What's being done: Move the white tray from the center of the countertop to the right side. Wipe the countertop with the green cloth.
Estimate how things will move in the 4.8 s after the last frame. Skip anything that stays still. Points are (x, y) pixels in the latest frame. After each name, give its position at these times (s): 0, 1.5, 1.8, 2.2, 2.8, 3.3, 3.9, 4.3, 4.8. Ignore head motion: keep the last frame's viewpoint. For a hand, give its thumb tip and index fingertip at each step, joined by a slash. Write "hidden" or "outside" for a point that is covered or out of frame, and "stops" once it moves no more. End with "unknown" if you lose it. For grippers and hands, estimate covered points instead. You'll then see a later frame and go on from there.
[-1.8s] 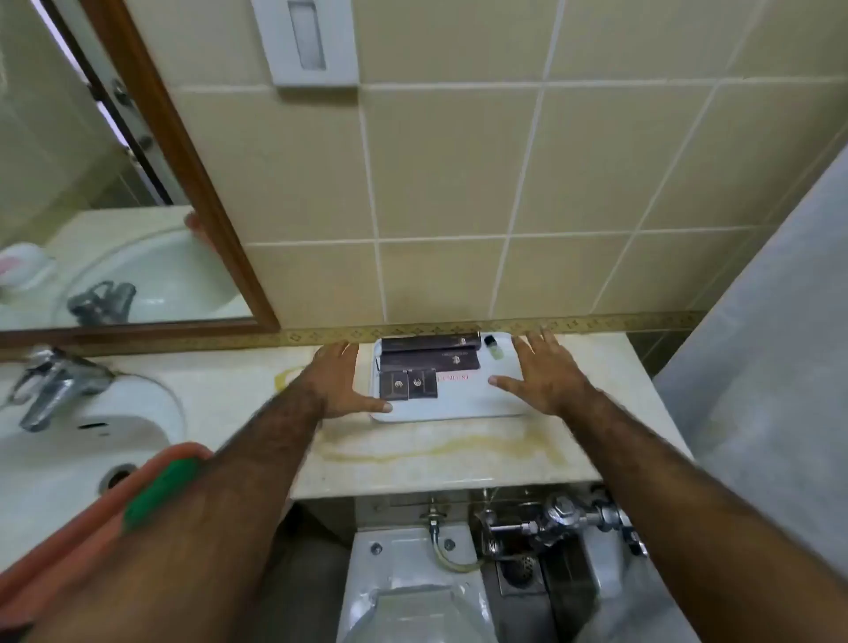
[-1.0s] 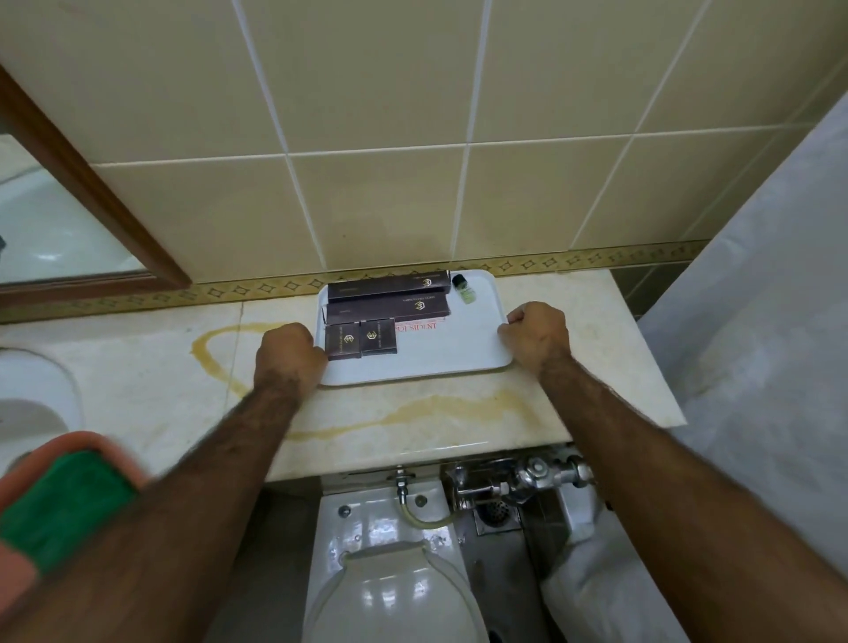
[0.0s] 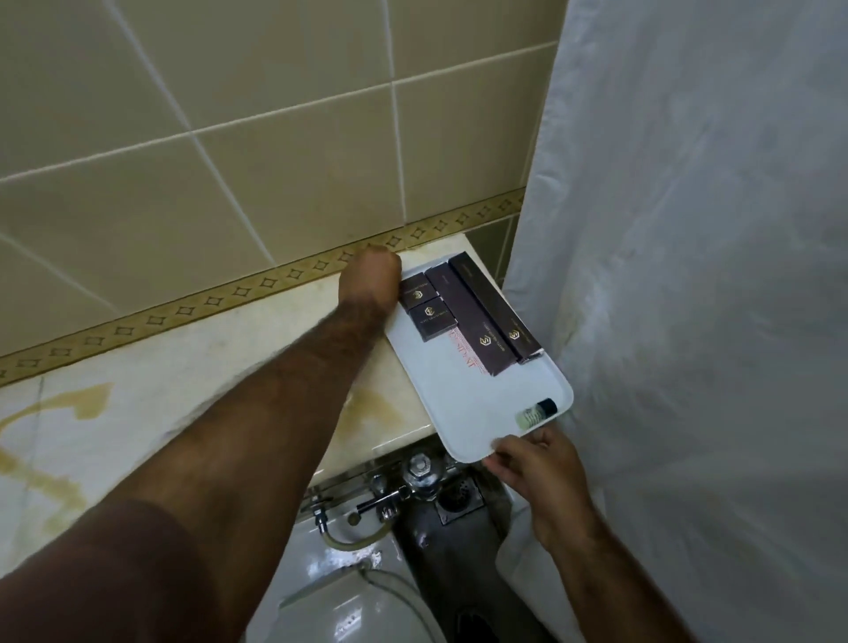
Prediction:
white tray with toiletries: (474, 358) (429, 329) stops
green cloth: outside outside outside outside outside (21, 422) (121, 432) (33, 456) (183, 460)
left hand: (380, 278)/(385, 277) outside outside outside (9, 500)/outside (88, 408)/(54, 390) (180, 441)/(150, 411) (109, 437)/(64, 428) (87, 432)/(73, 405)
right hand: (492, 437)/(505, 438) outside outside outside (83, 439)/(104, 405) (195, 368)/(186, 336) (191, 365)/(183, 336) (197, 359)/(186, 337) (171, 432)/(198, 399)

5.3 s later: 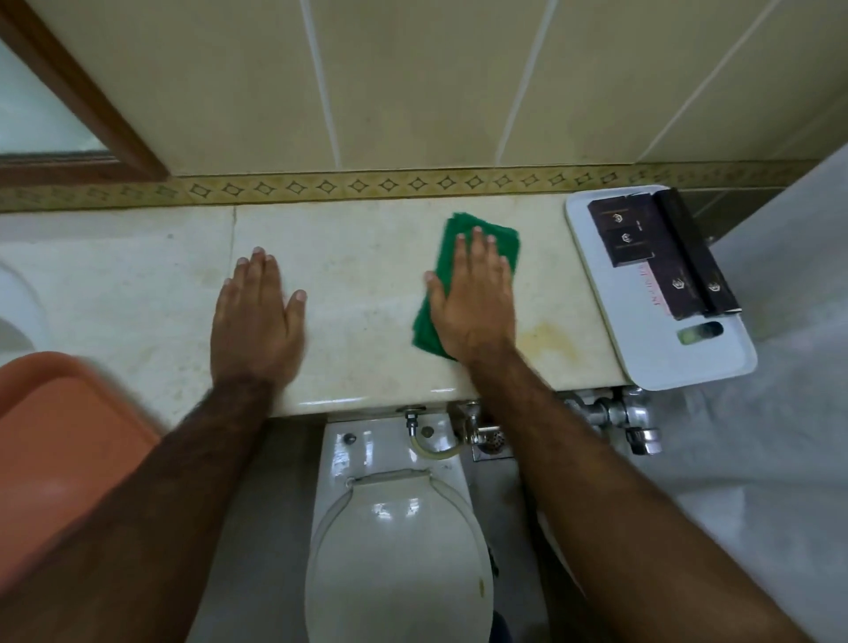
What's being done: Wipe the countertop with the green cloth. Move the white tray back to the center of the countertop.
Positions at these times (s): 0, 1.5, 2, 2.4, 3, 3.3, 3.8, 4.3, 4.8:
white tray with toiletries: (659, 286) (659, 286) (659, 286) (659, 286) (659, 286) (659, 286) (659, 286) (664, 292) (636, 292)
green cloth: (464, 278) (503, 274) (351, 320) (372, 320) (229, 302) (232, 299) (174, 308) stops
left hand: (297, 293)/(266, 257) (296, 294)/(263, 256) (285, 272)/(262, 245) (335, 286)/(311, 276) (135, 284)/(99, 278) (139, 289)/(95, 250) (562, 233)/(532, 159) (581, 213)/(576, 194) (525, 233)/(519, 226)
right hand: (432, 272)/(469, 237) (467, 264)/(506, 234) (351, 328)/(355, 287) (413, 355)/(421, 348) (248, 300)/(244, 287) (257, 305)/(269, 275) (655, 321)/(728, 296) (690, 374)/(686, 403) (703, 388)/(703, 392)

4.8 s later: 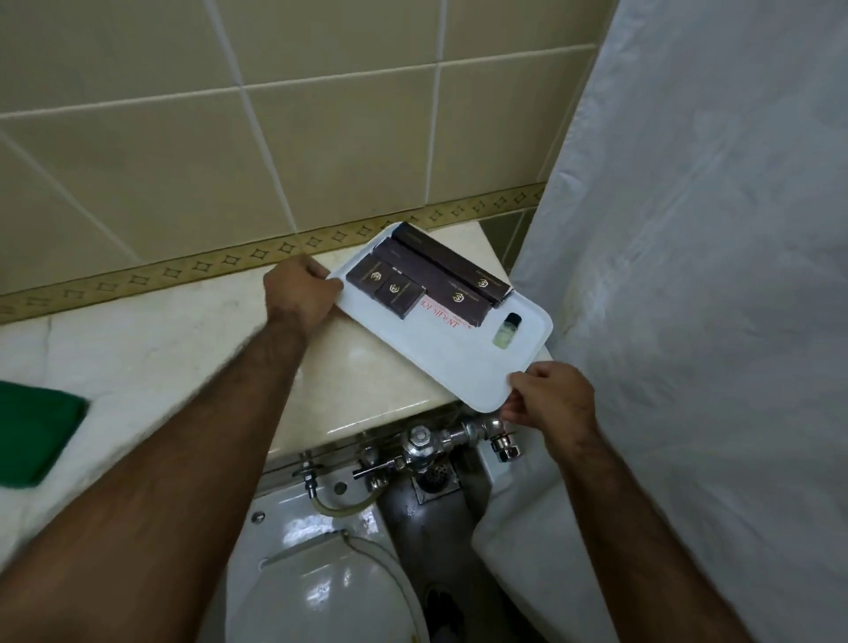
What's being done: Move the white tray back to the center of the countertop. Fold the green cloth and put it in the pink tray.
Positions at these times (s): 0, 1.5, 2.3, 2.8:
white tray with toiletries: (441, 316) (254, 320) stops
green cloth: (34, 431) (96, 410) outside (39, 534)
left hand: (333, 284)/(329, 278) outside outside outside
right hand: (513, 388)/(510, 392) (104, 326)/(114, 313) outside outside

